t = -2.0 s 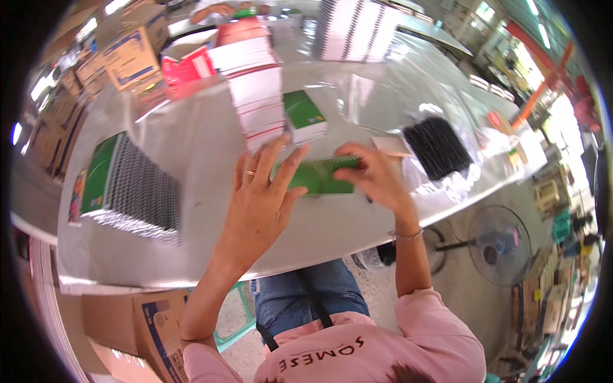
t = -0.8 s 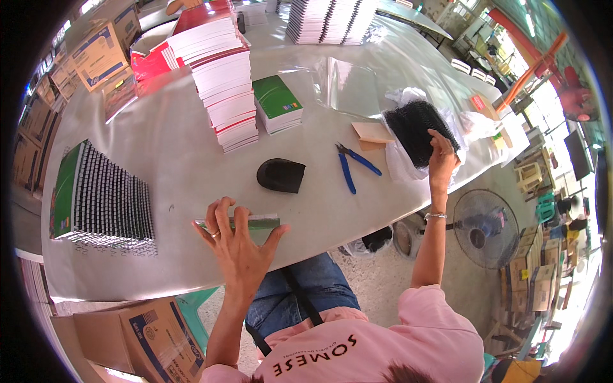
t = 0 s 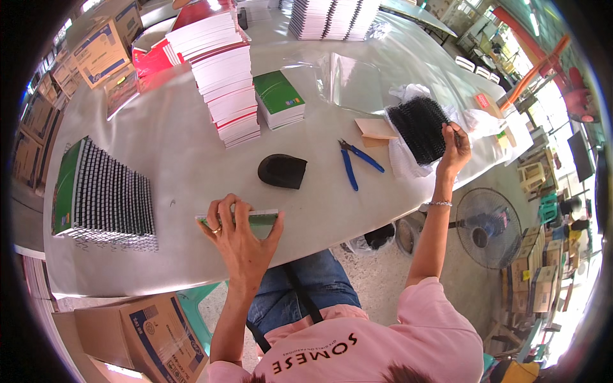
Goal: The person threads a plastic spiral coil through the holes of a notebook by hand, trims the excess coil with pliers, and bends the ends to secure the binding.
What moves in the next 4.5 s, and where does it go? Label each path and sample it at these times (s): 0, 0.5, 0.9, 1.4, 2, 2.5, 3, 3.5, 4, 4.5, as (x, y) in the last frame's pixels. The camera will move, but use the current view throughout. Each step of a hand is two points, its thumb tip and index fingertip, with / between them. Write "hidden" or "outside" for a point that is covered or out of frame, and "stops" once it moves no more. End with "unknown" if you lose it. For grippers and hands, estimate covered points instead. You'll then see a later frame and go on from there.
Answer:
black spiral coil: hidden hidden hidden (307, 199) (318, 200) (307, 205) (304, 202) (297, 203) (293, 204) (299, 206)
right hand: (447, 127)/(449, 123) (459, 127)/(463, 123) (463, 118)/(461, 111) (301, 203)/(300, 194) (301, 204)/(291, 197) (295, 206)/(291, 200) (299, 207)/(291, 198) (287, 207)/(288, 200) (277, 212)/(274, 196) (277, 211)/(275, 198)

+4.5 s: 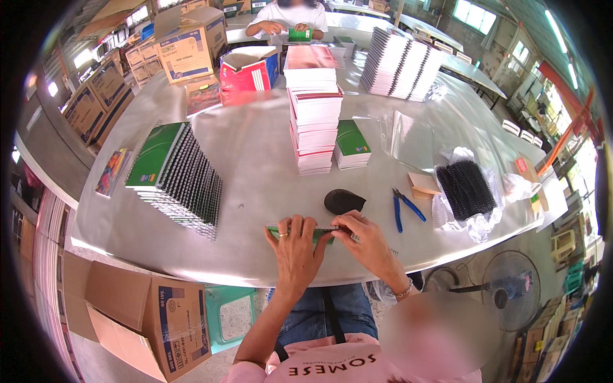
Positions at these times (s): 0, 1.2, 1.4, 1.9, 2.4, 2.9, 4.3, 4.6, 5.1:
green notebook: (306, 235) (302, 231) (304, 230) (302, 232) (303, 232) (301, 234) (296, 233) (291, 232) (289, 228)
black spiral coil: (352, 234) (354, 233) (354, 233) (353, 239) (354, 242) (351, 253) (343, 251) (329, 251) (319, 241)
black rubber pad: (344, 201) (344, 201) (344, 201) (340, 206) (333, 215) (337, 228) (331, 224) (334, 245) (320, 230)
left hand: (324, 235)/(314, 227) (313, 232)/(290, 219) (313, 232)/(291, 219) (310, 237)/(287, 214) (313, 241)/(287, 217) (314, 242)/(286, 218) (314, 246)/(277, 201) stops
right hand: (334, 234)/(335, 223) (333, 230)/(336, 220) (334, 230)/(336, 220) (352, 229)/(344, 209) (337, 240)/(335, 221) (353, 248)/(337, 233) (334, 248)/(334, 231) (350, 265)/(334, 246) (330, 252)/(320, 236)

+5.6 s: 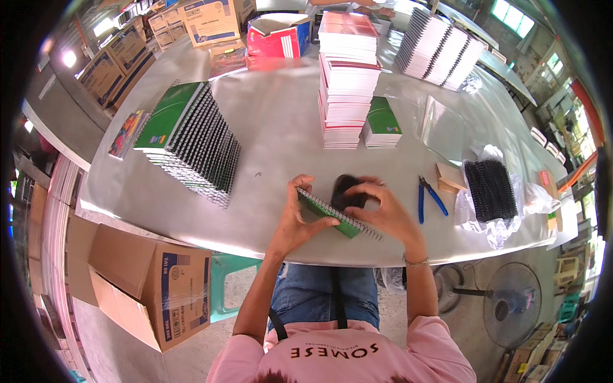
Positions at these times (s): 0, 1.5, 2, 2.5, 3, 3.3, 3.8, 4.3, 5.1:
green notebook: (328, 214) (336, 200) (194, 94) (153, 99) (182, 109) (180, 110) (172, 108) stops
green notebook: (383, 115) (383, 115) (383, 115) (383, 115) (383, 115) (383, 115) (383, 115) (390, 118) (395, 156)
black spiral coil: (340, 214) (339, 187) (185, 63) (167, 89) hidden hidden hidden hidden hidden
black rubber pad: (348, 192) (401, 183) stops
blue-handled pliers: (428, 195) (323, 245) (436, 194) (445, 204) (446, 197) (452, 204) stops
left hand: (338, 224)/(310, 179) (305, 211)/(312, 195) (148, 97)/(144, 80) (175, 51)/(200, 53) (217, 110)/(204, 74) (211, 111)/(205, 76) (234, 114)/(227, 59) (372, 185)/(374, 154) (383, 156)/(379, 136)
right hand: (350, 212)/(349, 191) (339, 253)/(324, 226) (432, 206)/(440, 189) (442, 192)/(444, 182) (431, 186)/(432, 179) (419, 184)/(418, 177) (405, 120)/(415, 118) (400, 125)/(401, 129) (405, 181)/(406, 177)

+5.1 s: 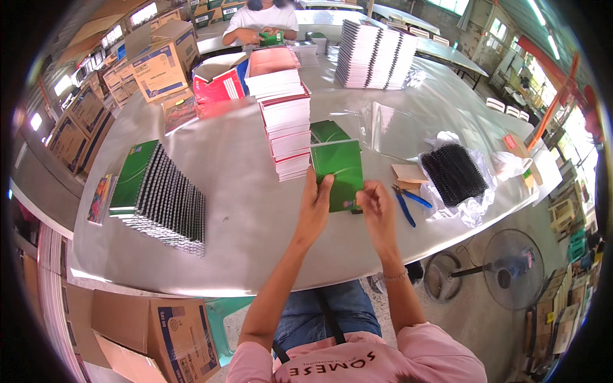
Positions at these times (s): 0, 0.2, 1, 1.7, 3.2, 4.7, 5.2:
green notebook: (338, 175) (335, 198) (305, 227) (307, 226) (304, 223) (299, 225) (299, 233)
black spiral coil: hidden hidden hidden (359, 215) (361, 214) (347, 222) (351, 246)
left hand: (334, 176)/(326, 157) (319, 203)/(321, 195) (334, 230)/(311, 219) (332, 228)/(313, 218) (320, 219)/(312, 210) (320, 223)/(286, 202) (310, 237)/(279, 213)
right hand: (362, 193)/(363, 188) (436, 181)/(445, 171) (462, 180)/(463, 175) (350, 218)/(349, 209) (338, 216)/(339, 208) (329, 218)/(327, 211) (367, 214)/(359, 194)

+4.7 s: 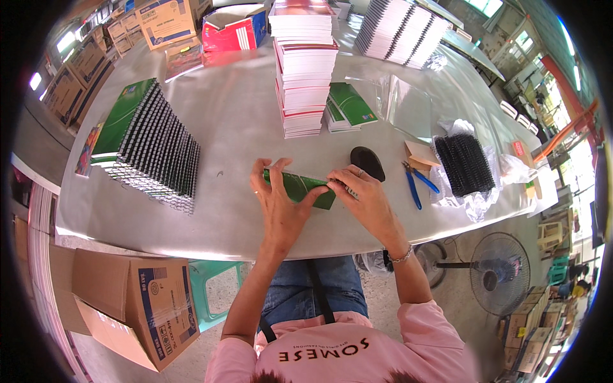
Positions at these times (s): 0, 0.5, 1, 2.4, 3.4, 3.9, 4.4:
green notebook: (301, 189) (299, 197) (293, 200) (292, 200) (302, 203) (311, 193) (313, 194)
black spiral coil: (352, 192) (352, 218) (345, 221) (334, 222) (313, 204) (317, 179) (317, 180)
black rubber pad: (368, 163) (367, 165) (337, 191) (332, 204) (309, 178) (317, 168) (317, 168)
blue-handled pliers: (417, 180) (417, 180) (417, 180) (417, 180) (417, 180) (413, 176) (423, 169)
left hand: (321, 189)/(288, 162) (308, 204)/(278, 173) (310, 210)/(273, 177) (311, 218)/(271, 163) (310, 214)/(279, 167) (284, 188)/(280, 181) (291, 194)/(286, 186)
right hand: (333, 185)/(331, 177) (370, 187)/(365, 164) (343, 214)/(337, 197) (338, 214)/(330, 199) (314, 201)/(310, 172) (400, 181)/(407, 160) (435, 157)/(416, 141)

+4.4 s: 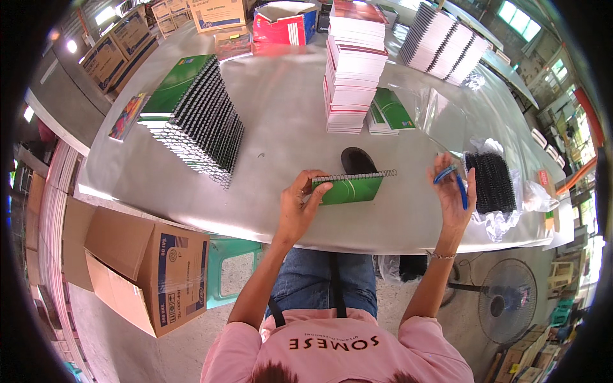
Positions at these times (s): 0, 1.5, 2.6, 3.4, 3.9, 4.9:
green notebook: (349, 189) (328, 176) (175, 84) (179, 86) (188, 76) (188, 76)
green notebook: (393, 109) (393, 109) (393, 109) (393, 109) (390, 107) (322, 184)
black spiral coil: (354, 176) (332, 159) (190, 85) (192, 88) hidden hidden
blue-handled pliers: (454, 180) (362, 205) (416, 178) (416, 177) (420, 180) (420, 180)
left hand: (329, 184)/(326, 176) (306, 181)/(302, 167) (154, 83)/(143, 80) (217, 77)/(201, 57) (241, 82)/(229, 33) (316, 193)/(320, 181)
right hand: (466, 170)/(451, 154) (352, 216)/(359, 204) (409, 181)/(419, 166) (410, 179)/(422, 165) (395, 108)/(403, 110) (492, 196)/(501, 190)

